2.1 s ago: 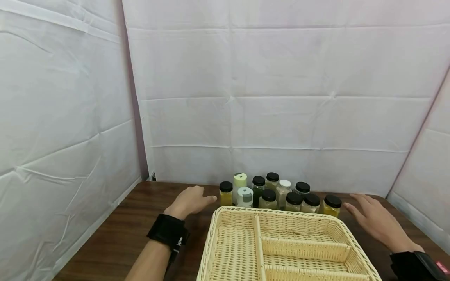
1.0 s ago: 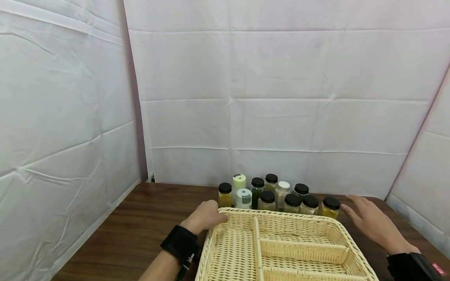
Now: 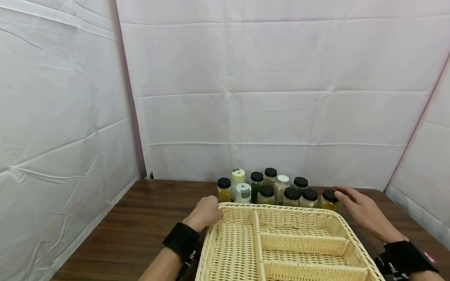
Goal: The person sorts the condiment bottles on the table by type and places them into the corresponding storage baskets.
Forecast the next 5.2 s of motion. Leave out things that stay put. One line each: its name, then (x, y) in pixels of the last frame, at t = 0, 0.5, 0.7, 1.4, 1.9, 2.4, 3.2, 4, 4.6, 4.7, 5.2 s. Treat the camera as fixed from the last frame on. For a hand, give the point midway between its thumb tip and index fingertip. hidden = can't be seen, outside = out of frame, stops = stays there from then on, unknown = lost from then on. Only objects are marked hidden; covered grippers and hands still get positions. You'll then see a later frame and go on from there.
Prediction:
black-lidded jar of yellow powder: (328, 201) (328, 201) (327, 201) (328, 201) (330, 200) (337, 196) (341, 189) (333, 190) (325, 194) (322, 195) (308, 211)
right hand: (333, 188) (330, 189) (327, 190) (326, 192) (329, 190) (341, 183) (345, 175) (335, 172) (326, 177) (324, 178) (308, 192)

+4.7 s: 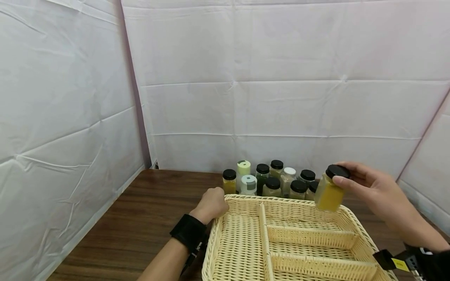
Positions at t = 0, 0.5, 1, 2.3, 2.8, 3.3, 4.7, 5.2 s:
black-lidded jar of yellow powder: (330, 189) (316, 205) (305, 228) (286, 266) (286, 269) (287, 270) (291, 267) (292, 270)
right hand: (332, 171) (316, 185) (303, 205) (283, 256) (285, 263) (285, 262) (288, 255) (293, 215)

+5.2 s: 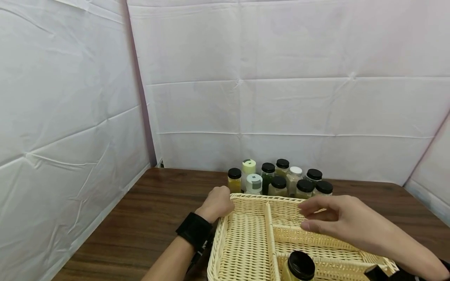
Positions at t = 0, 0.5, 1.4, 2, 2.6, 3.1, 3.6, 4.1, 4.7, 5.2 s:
right hand: (300, 215) (309, 195) (322, 168) (328, 165) (327, 165) (325, 170) (322, 175) (320, 180) (319, 183) (321, 185)

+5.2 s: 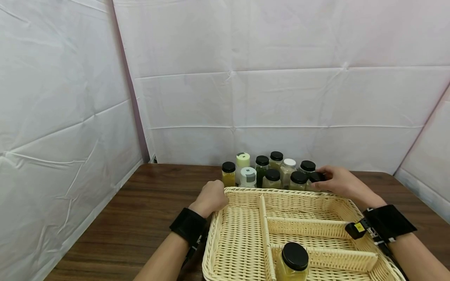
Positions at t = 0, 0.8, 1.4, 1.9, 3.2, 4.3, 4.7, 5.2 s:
black-lidded jar of beige powder: (314, 184) (315, 184) (317, 181) (318, 179) (324, 172) (320, 181) (320, 190) (321, 198)
right hand: (314, 177) (314, 177) (315, 172) (317, 169) (325, 158) (319, 166) (317, 173) (319, 181)

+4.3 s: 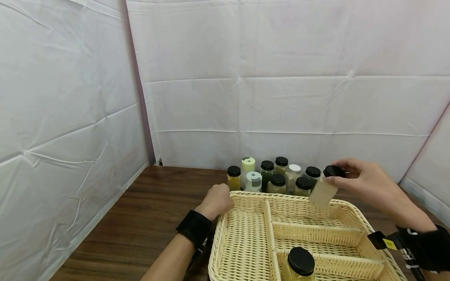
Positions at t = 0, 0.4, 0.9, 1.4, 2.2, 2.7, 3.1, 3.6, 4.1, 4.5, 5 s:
black-lidded jar of beige powder: (326, 187) (326, 196) (328, 204) (328, 222) (331, 251) (330, 261) (330, 264) (328, 266) (326, 267) stops
right hand: (325, 172) (323, 178) (324, 186) (326, 205) (325, 234) (323, 247) (322, 254) (319, 261) (317, 266) stops

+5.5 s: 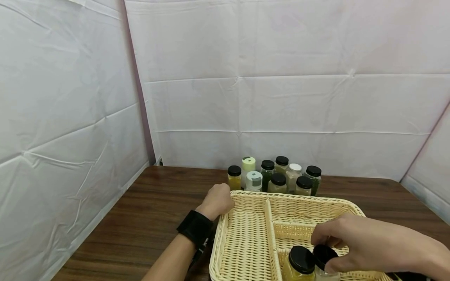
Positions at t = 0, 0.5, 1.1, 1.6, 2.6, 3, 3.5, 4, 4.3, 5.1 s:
right hand: (318, 257) (317, 250) (313, 213) (319, 187) (316, 164) (314, 162) (311, 162) (311, 162) (310, 163) (307, 170)

